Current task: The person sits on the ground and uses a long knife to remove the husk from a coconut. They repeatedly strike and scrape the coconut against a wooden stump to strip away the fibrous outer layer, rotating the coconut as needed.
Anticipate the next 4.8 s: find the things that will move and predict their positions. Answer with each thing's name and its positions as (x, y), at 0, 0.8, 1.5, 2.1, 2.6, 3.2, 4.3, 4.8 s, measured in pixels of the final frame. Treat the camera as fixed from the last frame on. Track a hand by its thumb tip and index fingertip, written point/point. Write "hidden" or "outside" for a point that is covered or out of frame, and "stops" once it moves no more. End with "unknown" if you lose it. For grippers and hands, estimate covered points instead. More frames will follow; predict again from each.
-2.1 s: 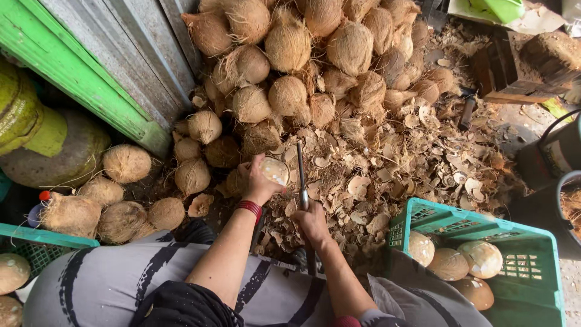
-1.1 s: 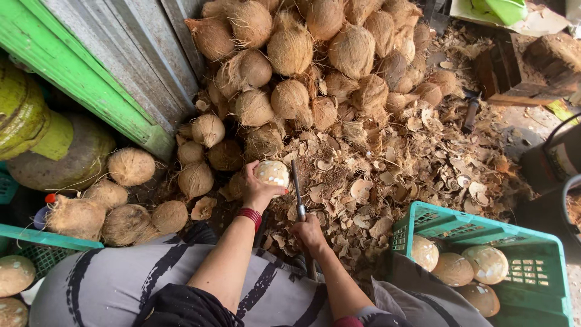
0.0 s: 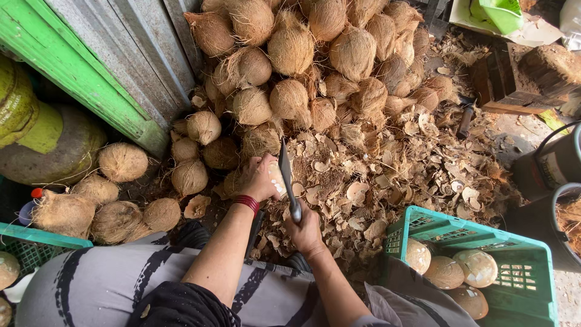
long knife: (290, 193) (313, 205) (300, 201) (303, 206) (311, 175) (292, 181) (307, 205) (299, 205)
left hand: (280, 201)/(276, 162) (277, 198)/(275, 157) (288, 194)/(268, 148) (281, 199)/(267, 158) (283, 197)/(253, 167) (286, 197)/(253, 172) (286, 199)/(257, 167) (283, 201)/(263, 165)
right hand: (293, 218)/(295, 216) (301, 222)/(302, 221) (288, 226)/(291, 222) (293, 226)/(298, 220) (299, 204)/(305, 206) (293, 217)/(295, 215) (295, 225)/(300, 222) (288, 228)/(291, 220)

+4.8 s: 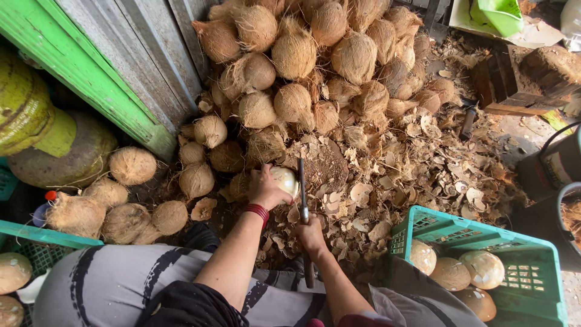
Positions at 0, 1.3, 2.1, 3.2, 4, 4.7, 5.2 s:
long knife: (303, 207) (309, 208) (306, 207) (306, 196) (304, 195) (292, 195) (323, 180)
left hand: (288, 204)/(267, 169) (284, 209)/(275, 167) (285, 197)/(267, 156) (284, 200)/(272, 154) (288, 196)/(269, 157) (296, 189)/(280, 164) (288, 189)/(263, 166)
right hand: (293, 230)/(295, 222) (301, 231)/(306, 226) (303, 230)/(305, 227) (299, 219)/(302, 216) (293, 215)/(298, 213) (300, 213)/(301, 214) (309, 204)/(315, 204)

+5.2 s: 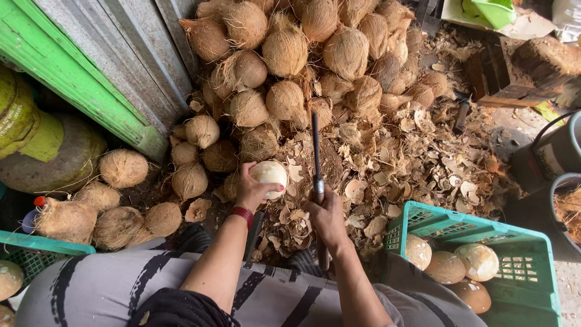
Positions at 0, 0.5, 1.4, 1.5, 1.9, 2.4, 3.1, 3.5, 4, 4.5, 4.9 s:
pale partly shelled coconut: (269, 179) (274, 177) (283, 179) (287, 181) (288, 181) (284, 182) (282, 181) (279, 180) (277, 181) (271, 182) (269, 184)
long knife: (318, 178) (305, 206) (305, 191) (308, 180) (310, 205) (306, 209) (305, 204) (307, 190) (308, 199) (301, 207) (296, 188)
left hand: (283, 188)/(258, 164) (284, 194)/(263, 160) (283, 192)/(285, 154) (277, 184)/(289, 154) (287, 201)/(290, 159) (288, 202)/(277, 162) (295, 200)/(269, 166) (285, 203)/(276, 160) (285, 202)/(272, 162) (283, 201)/(260, 165) (275, 207)/(262, 163)
right hand: (305, 202)/(311, 202) (295, 227)/(300, 224) (291, 215)/(295, 217) (297, 208)/(304, 208) (294, 228)/(301, 226) (292, 227)/(298, 225) (294, 227)/(298, 223) (298, 215)/(303, 213) (296, 220)/(300, 221) (289, 227)/(294, 221) (294, 211)/(295, 209)

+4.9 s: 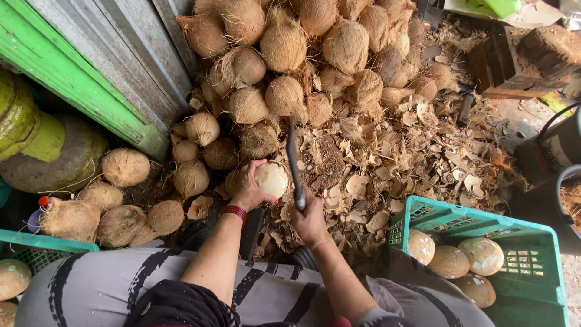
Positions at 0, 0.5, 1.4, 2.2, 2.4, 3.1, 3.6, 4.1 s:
long knife: (297, 184) (292, 178) (297, 196) (300, 196) (306, 180) (294, 196) (299, 207) (276, 191)
left hand: (277, 203)/(263, 160) (285, 197)/(262, 149) (286, 201)/(268, 157) (282, 199)/(262, 158) (284, 200)/(261, 160) (286, 198)/(261, 159) (286, 199)/(263, 160) (283, 189)/(282, 168)
right hand: (296, 207)/(296, 205) (292, 206)/(294, 204) (289, 219)/(291, 216) (293, 220)/(297, 221) (295, 209)/(301, 210) (287, 220)/(290, 220) (288, 230)/(292, 227) (291, 217)/(291, 212)

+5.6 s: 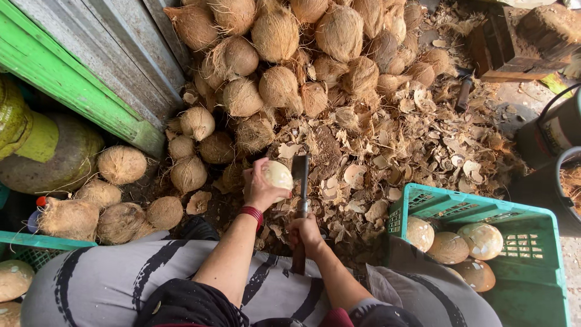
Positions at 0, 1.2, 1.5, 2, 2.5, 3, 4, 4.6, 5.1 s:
pale partly shelled coconut: (275, 177) (268, 172) (266, 175) (272, 173) (268, 173) (263, 176) (260, 171) (264, 171) (271, 171)
long knife: (303, 200) (305, 173) (295, 202) (299, 200) (300, 169) (290, 187) (283, 185) (278, 179) (282, 184)
left hand: (289, 196)/(265, 160) (281, 187)/(258, 154) (279, 191)/(256, 157) (283, 190)/(264, 153) (280, 190)/(267, 151) (270, 194)/(260, 151) (263, 157)/(258, 148) (257, 148)/(259, 149) (260, 152)/(251, 157)
right hand: (289, 225)/(293, 222) (295, 204)/(301, 205) (285, 225)/(289, 225) (293, 220)/(295, 219) (295, 202)/(301, 200) (288, 213)/(291, 210) (290, 214)/(289, 212) (289, 203)/(286, 200) (294, 211)/(292, 207)

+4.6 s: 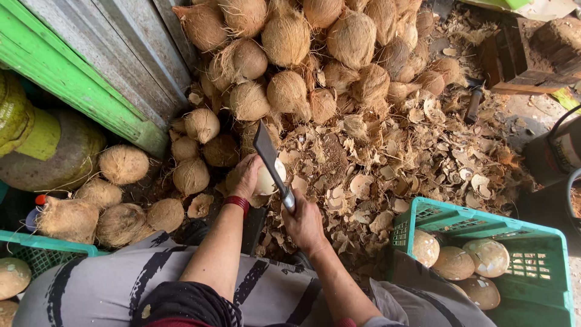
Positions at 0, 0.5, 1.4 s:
long knife: (281, 186) (285, 191) (299, 200)
left hand: (261, 154)/(264, 154) (264, 158)/(254, 162) (241, 170)/(267, 169)
right hand: (292, 211)/(289, 208) (296, 219)/(295, 214) (298, 227)/(302, 224)

